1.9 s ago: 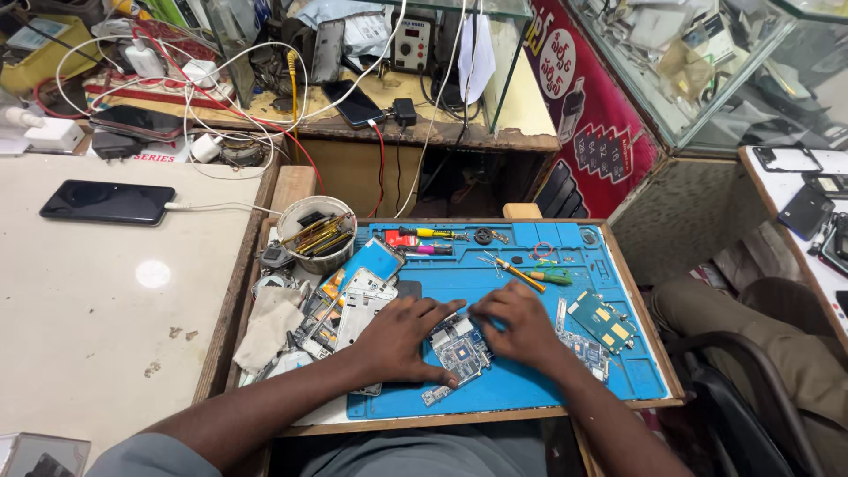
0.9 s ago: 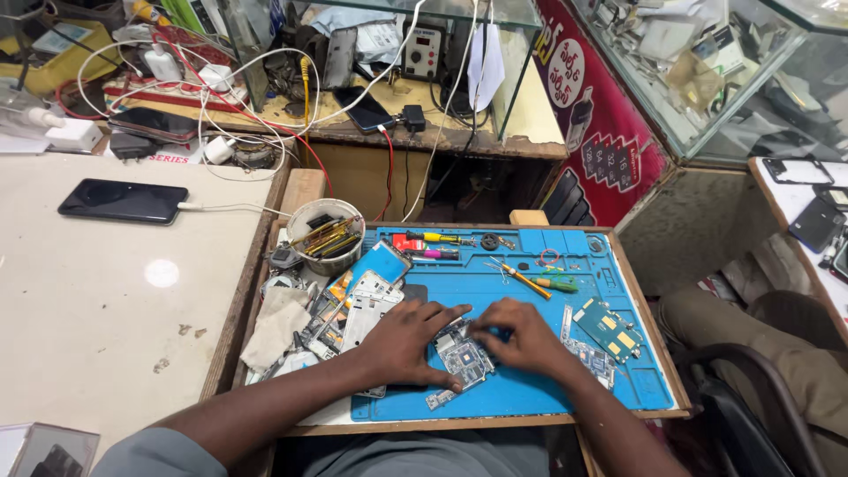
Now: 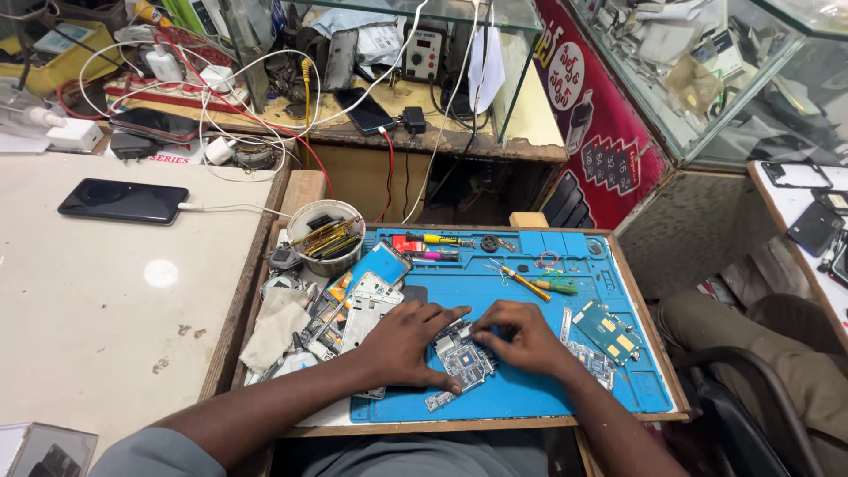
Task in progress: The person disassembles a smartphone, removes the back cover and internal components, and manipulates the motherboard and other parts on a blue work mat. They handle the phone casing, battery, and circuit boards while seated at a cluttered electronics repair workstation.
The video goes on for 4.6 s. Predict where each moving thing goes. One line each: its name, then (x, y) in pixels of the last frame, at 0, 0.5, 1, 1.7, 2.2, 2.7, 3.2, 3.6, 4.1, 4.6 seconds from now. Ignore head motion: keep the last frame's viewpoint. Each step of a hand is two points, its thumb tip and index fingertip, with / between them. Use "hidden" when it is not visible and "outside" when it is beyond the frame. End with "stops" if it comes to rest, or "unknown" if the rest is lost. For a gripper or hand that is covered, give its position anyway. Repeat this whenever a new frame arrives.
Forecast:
right hand: (479, 340)/(475, 334) (475, 357)/(472, 349) (480, 363)/(475, 356) (478, 362)/(474, 354) (479, 366)/(475, 358) (478, 363)/(475, 356) (479, 378)/(477, 370) stops

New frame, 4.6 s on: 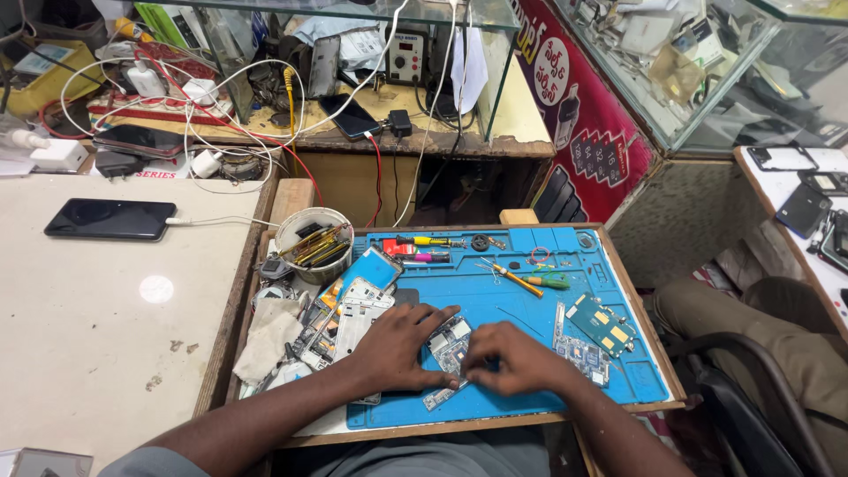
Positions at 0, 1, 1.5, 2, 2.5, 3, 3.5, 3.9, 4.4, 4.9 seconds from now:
right hand: (475, 380)/(469, 373) (473, 346)/(469, 339) (476, 359)/(473, 352) (484, 358)/(480, 353) (483, 351)/(479, 346) (480, 350)/(476, 343) (473, 346)/(466, 339) (467, 342)/(461, 334) (464, 334)/(463, 325) (471, 326)/(469, 319)

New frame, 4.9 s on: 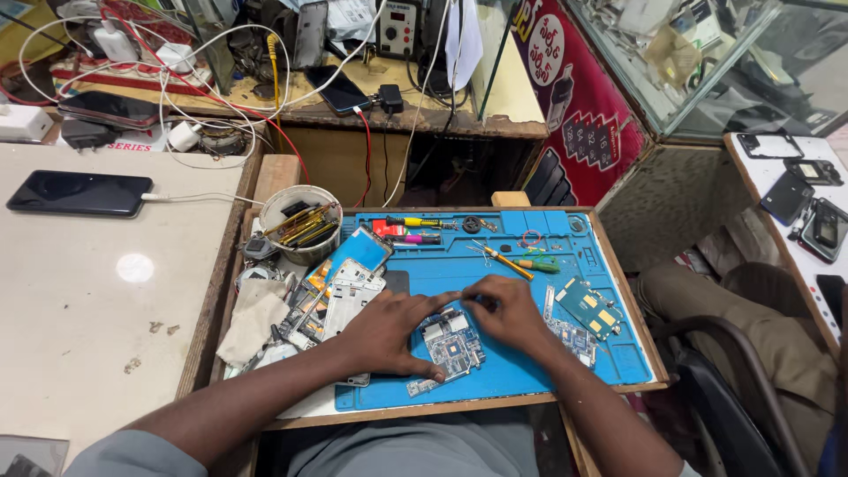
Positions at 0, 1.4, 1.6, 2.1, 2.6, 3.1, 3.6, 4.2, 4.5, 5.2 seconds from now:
right hand: (465, 311)/(463, 303) (471, 318)/(462, 311) (465, 326)/(455, 320) (466, 331)/(456, 324) (466, 333)/(456, 328) (470, 321)/(461, 312) (470, 315)/(460, 308) stops

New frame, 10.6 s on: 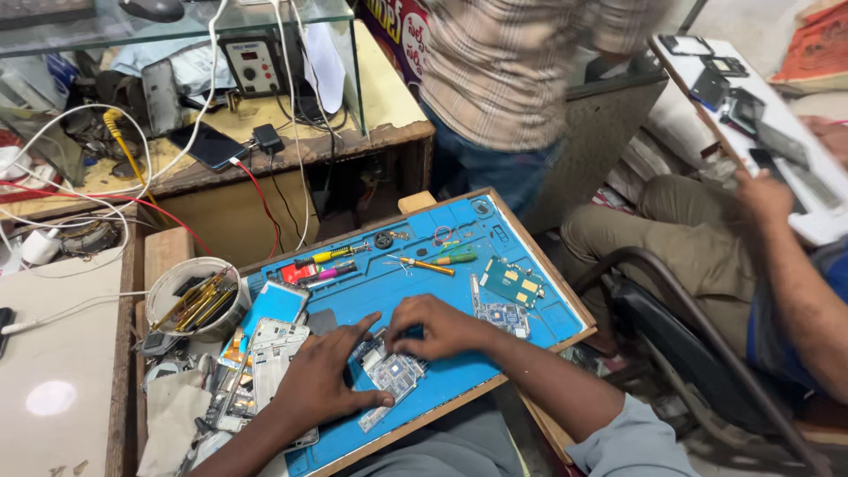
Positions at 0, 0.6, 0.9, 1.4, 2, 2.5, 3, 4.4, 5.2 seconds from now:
blue L-shaped phone motherboard: (392, 371) (392, 367) (392, 366) (394, 364) (396, 365) (388, 352) (396, 349) (400, 360) (394, 361)
left hand: (394, 407)/(378, 310) (393, 407)/(378, 311) (391, 406)/(376, 312) (393, 402)/(379, 311) (389, 388)/(378, 324) outside outside (394, 412)/(390, 377) (385, 413)/(381, 376)
right hand: (398, 347)/(390, 343) (400, 338)/(391, 334) (399, 334)/(393, 329) (407, 352)/(400, 346) (407, 347)/(403, 340) (396, 338)/(394, 333) (406, 344)/(408, 340) (412, 345)/(405, 340) (398, 348)/(388, 343)

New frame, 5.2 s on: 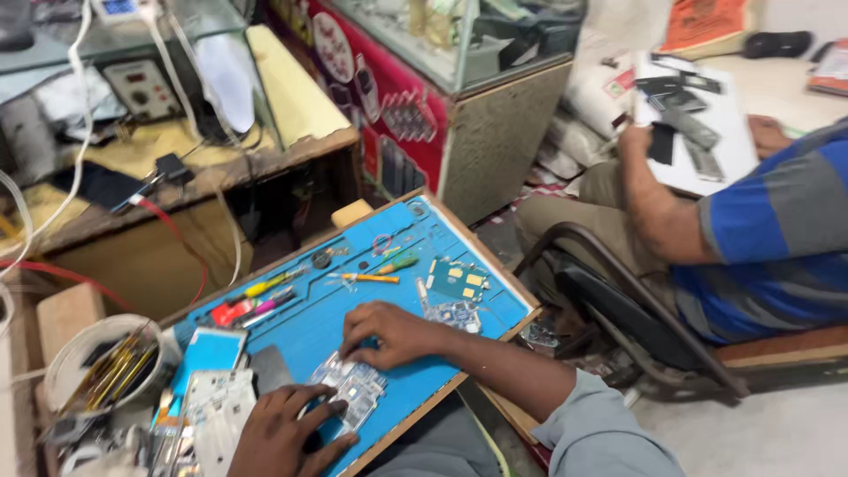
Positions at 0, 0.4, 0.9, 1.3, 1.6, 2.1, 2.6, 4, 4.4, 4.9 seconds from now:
left hand: (350, 441)/(341, 404) (347, 441)/(340, 403) (350, 446)/(342, 407) (349, 446)/(343, 405) (349, 444)/(342, 405) (348, 444)/(341, 404) (349, 440)/(342, 403) (351, 449)/(328, 377) (351, 454)/(331, 372) (352, 454)/(328, 368)
right hand: (354, 373)/(342, 369) (351, 378)/(341, 378) (354, 380)/(345, 378) (353, 379)/(345, 380) (354, 380)/(345, 380) (352, 381)/(342, 379) (355, 375)/(344, 374) (357, 392)/(348, 390) (354, 386)/(345, 384) (354, 384)/(346, 382)

